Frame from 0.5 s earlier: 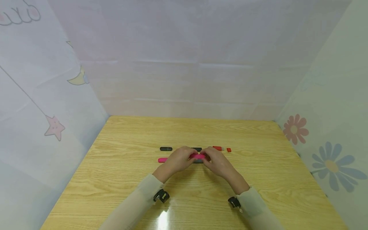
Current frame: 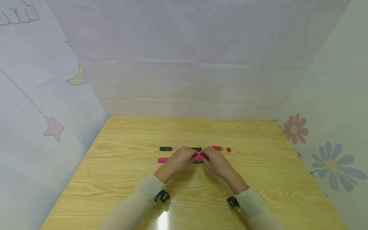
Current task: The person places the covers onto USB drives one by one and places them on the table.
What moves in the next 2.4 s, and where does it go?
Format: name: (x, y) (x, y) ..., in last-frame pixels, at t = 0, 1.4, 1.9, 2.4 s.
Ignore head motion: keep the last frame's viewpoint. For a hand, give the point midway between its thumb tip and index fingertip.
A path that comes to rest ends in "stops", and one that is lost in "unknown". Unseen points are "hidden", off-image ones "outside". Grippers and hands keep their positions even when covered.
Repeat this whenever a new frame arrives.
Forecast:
pink USB drive: (197, 157) (198, 157) (201, 156) (207, 157)
pink USB cap: (203, 157) (204, 157) (207, 157) (213, 157)
left hand: (201, 158) (202, 158) (205, 158) (211, 158)
right hand: (205, 159) (206, 159) (209, 159) (215, 160)

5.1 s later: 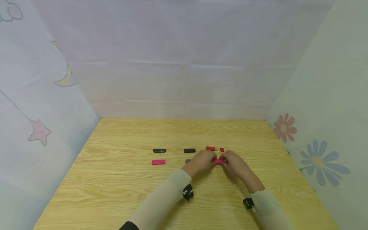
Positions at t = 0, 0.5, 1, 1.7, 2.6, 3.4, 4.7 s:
left hand: (220, 163) (220, 163) (220, 164) (220, 162) (217, 151) stops
right hand: (225, 163) (225, 164) (225, 164) (226, 162) (226, 152) stops

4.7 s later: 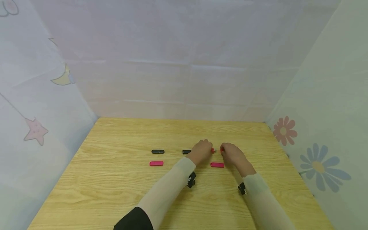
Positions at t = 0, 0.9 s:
red USB drive: (212, 151) (195, 152)
red USB cap: (222, 151) (212, 149)
left hand: (214, 152) (200, 153)
right hand: (226, 152) (215, 151)

